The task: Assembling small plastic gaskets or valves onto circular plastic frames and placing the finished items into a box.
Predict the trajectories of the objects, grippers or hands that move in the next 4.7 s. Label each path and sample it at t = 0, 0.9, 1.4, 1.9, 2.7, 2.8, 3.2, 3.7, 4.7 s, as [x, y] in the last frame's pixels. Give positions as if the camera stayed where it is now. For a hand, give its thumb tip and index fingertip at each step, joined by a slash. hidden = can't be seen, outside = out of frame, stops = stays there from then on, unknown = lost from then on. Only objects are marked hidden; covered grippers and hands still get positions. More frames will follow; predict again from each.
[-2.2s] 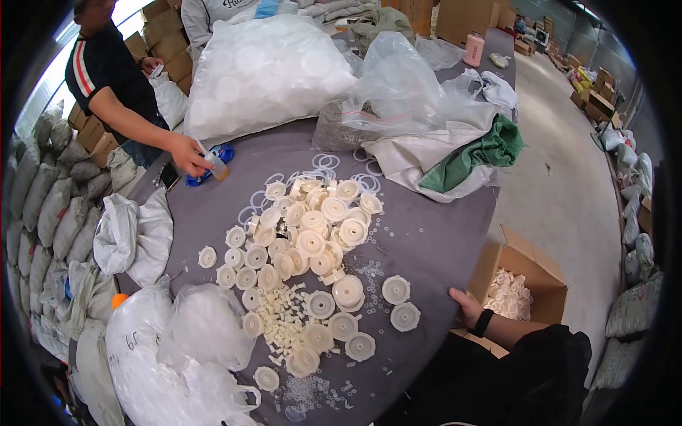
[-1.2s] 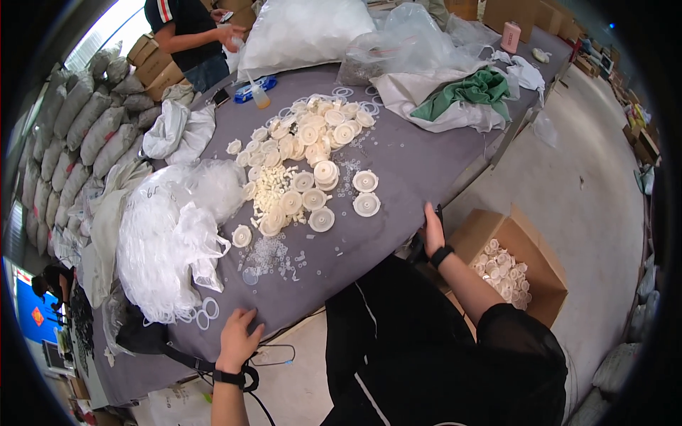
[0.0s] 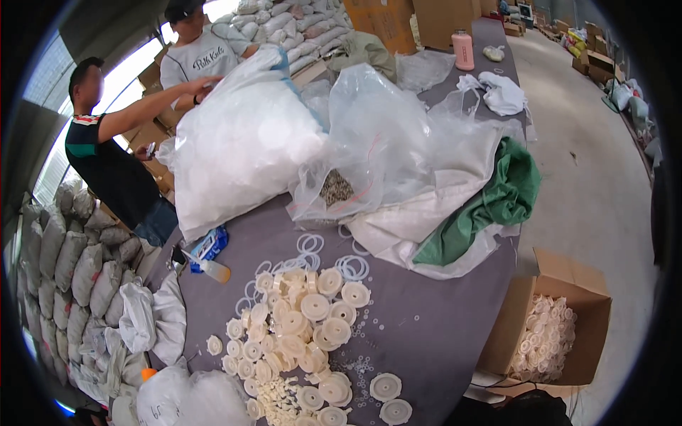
right hand: [440, 351]/[446, 351] [488, 388]/[489, 389] outside/[463, 422] [472, 411]/[472, 403] [470, 422]/[466, 413] [467, 425]/[461, 418] [460, 425]/[455, 418] [442, 420]/[438, 413] outside/[378, 420]

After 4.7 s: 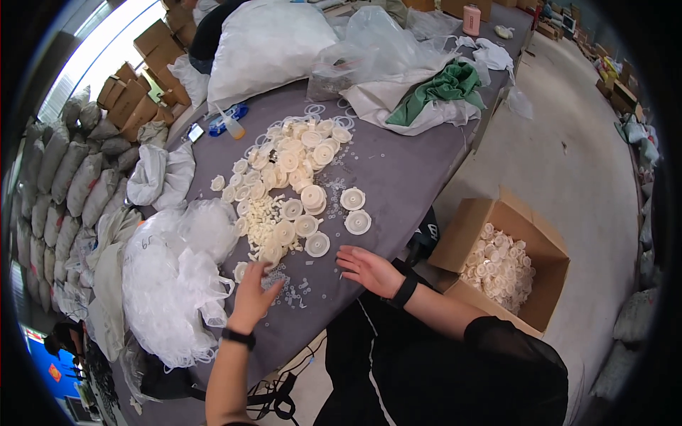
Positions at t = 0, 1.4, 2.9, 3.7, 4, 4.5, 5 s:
round cream plastic frame: [271, 253] [305, 345] [306, 304] [318, 309] [321, 305] [327, 311] [373, 283]
translucent ring gasket: hidden [211, 347] [302, 305] [317, 309] [321, 304] [326, 310] [373, 283]
left hand: [278, 281]/[271, 269] [229, 347]/[224, 344] [297, 324]/[298, 319] [321, 323]/[305, 311] [328, 324]/[319, 310] [323, 319]/[325, 320] [279, 288]/[287, 291]
right hand: [354, 251]/[341, 248] [320, 350]/[302, 335] [317, 301]/[310, 303] [323, 300]/[319, 303] [330, 281]/[320, 297] [326, 282]/[326, 298] [376, 253]/[367, 265]

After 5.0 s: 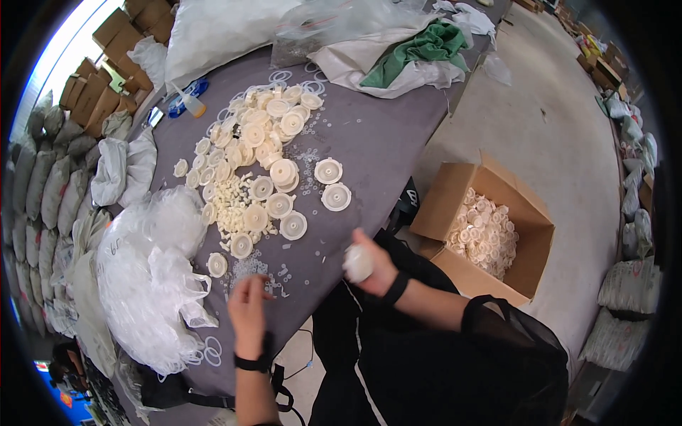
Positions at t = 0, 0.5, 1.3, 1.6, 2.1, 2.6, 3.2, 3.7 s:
round cream plastic frame: [216, 264] [215, 265] [284, 292] [280, 293] [279, 295] [278, 300] [282, 300] [298, 287]
translucent ring gasket: [212, 346] hidden hidden [200, 345] [257, 323] [277, 300] [281, 300] [298, 287]
left hand: [256, 280]/[266, 282] [212, 274]/[210, 273] [222, 349]/[216, 351] [204, 340]/[198, 340] [245, 328]/[247, 326] [267, 303]/[267, 307] [268, 307]/[268, 306] [302, 306]/[280, 293]
right hand: [358, 231]/[349, 244] [486, 233]/[474, 225] [287, 283]/[276, 283] [285, 284]/[274, 282] [284, 291]/[274, 289] [291, 286]/[277, 287] [292, 298]/[280, 291] [308, 264]/[292, 277]

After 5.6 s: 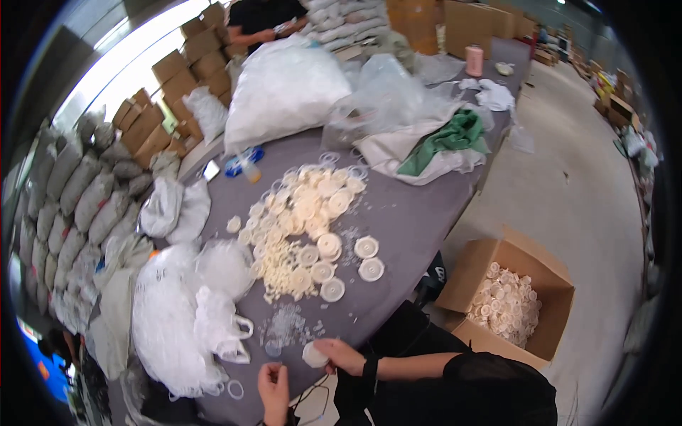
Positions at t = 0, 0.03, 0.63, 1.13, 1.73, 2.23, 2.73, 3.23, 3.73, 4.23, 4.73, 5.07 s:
round cream plastic frame: [315, 354] [317, 352] [321, 347] [316, 348] [330, 350] [334, 358] [356, 322] [501, 291] hidden hidden hidden hidden
round cream plastic frame: [331, 289] [331, 289] [331, 289] [331, 289] [331, 289] [331, 289] [331, 289] [329, 288] [336, 317] [325, 330] stops
translucent ring gasket: [234, 390] [234, 390] [234, 387] [310, 350] [321, 355] [331, 358] [360, 322] [501, 291] hidden hidden hidden hidden
left hand: [283, 367]/[283, 368] [276, 371]/[275, 373] [244, 388]/[238, 389] [304, 357]/[303, 359] [313, 354]/[311, 349] [320, 354]/[323, 358] [331, 324]/[338, 334] [328, 303]/[325, 298] [320, 319]/[324, 318] [258, 342]/[256, 340] [263, 320]/[261, 317] [267, 303]/[265, 296]
right hand: [317, 341]/[311, 353] [319, 339]/[313, 354] [327, 331]/[313, 343] [326, 336]/[312, 340] [329, 343]/[325, 346] [332, 335]/[327, 349] [373, 304]/[357, 318] [508, 298]/[492, 291] [354, 311]/[341, 309] [334, 322]/[326, 327] stops

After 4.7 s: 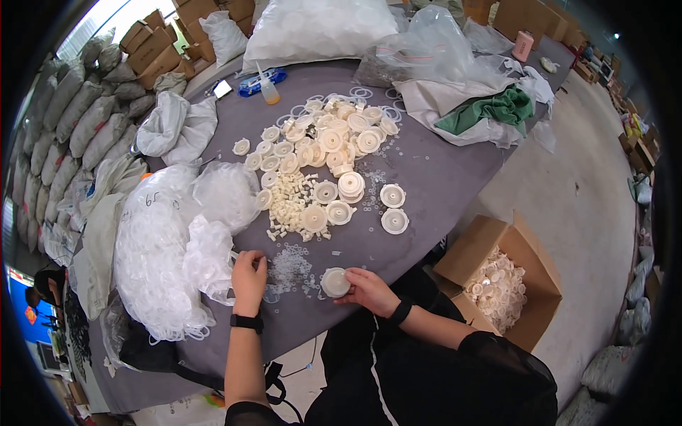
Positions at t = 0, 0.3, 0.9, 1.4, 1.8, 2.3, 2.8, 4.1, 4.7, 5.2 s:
round cream plastic frame: [336, 282] [335, 283] [336, 281] [336, 276] [335, 275] [339, 277] [341, 273] [335, 306] [345, 319] [350, 294]
round cream plastic frame: [313, 218] [313, 218] [313, 218] [324, 214] [337, 212] stops
translucent ring gasket: hidden hidden hidden hidden hidden hidden [204, 332] [333, 306] [344, 319] [349, 294]
left hand: [263, 261]/[261, 257] [269, 241]/[269, 233] [282, 245]/[278, 236] [306, 237]/[305, 222] [247, 252]/[244, 240] [204, 324]/[202, 327] [204, 333]/[200, 335] [320, 307]/[319, 307] [328, 301]/[325, 300] [337, 302]/[333, 287]
right hand: [348, 271]/[335, 275] [347, 273]/[333, 276] [350, 271]/[336, 275] [351, 270]/[338, 271] [351, 271]/[338, 272] [355, 272]/[341, 272] [359, 268]/[345, 267] [346, 305]/[339, 297] [347, 290]/[342, 304] [362, 277]/[351, 281]

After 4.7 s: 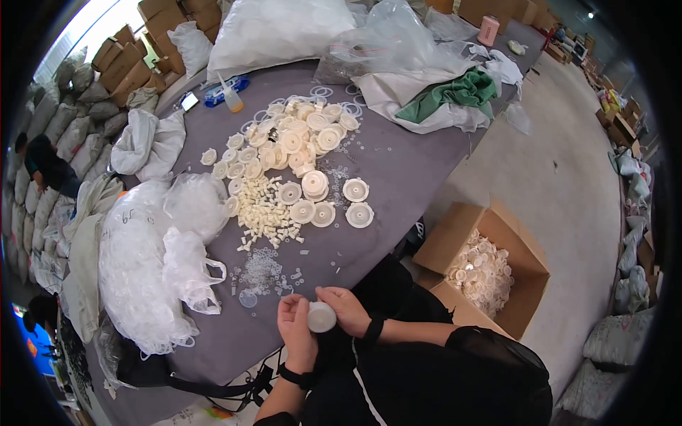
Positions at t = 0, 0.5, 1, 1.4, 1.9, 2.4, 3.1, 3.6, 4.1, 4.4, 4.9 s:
round cream plastic frame: [320, 316] [321, 291] [322, 282] [389, 250] hidden hidden hidden hidden hidden hidden hidden
round cream plastic frame: [303, 211] [303, 211] [303, 211] [303, 211] [303, 212] [303, 263] [325, 287] [317, 292] [314, 295] [317, 300] [324, 315]
translucent ring gasket: [320, 316] [321, 291] [322, 282] [389, 250] hidden hidden hidden hidden hidden hidden hidden
translucent ring gasket: hidden hidden hidden hidden hidden hidden [192, 336] [316, 296] [314, 295] [317, 299] [325, 315]
left hand: [301, 300]/[298, 299] [309, 299]/[304, 286] [311, 293]/[304, 280] [357, 258]/[356, 248] [305, 226]/[301, 215] [286, 260]/[290, 255] [196, 336]/[194, 337] [308, 302]/[307, 301] [305, 303]/[301, 302] [307, 304]/[307, 300] [308, 304]/[309, 299]
right hand: [319, 287]/[317, 302] [333, 273]/[323, 278] [335, 286]/[328, 272] [390, 264]/[391, 251] [499, 274]/[492, 273] [339, 258]/[326, 256] [328, 275]/[317, 274] [325, 286]/[313, 272] [324, 291]/[315, 278] [327, 290]/[315, 286] [325, 297]/[317, 293]

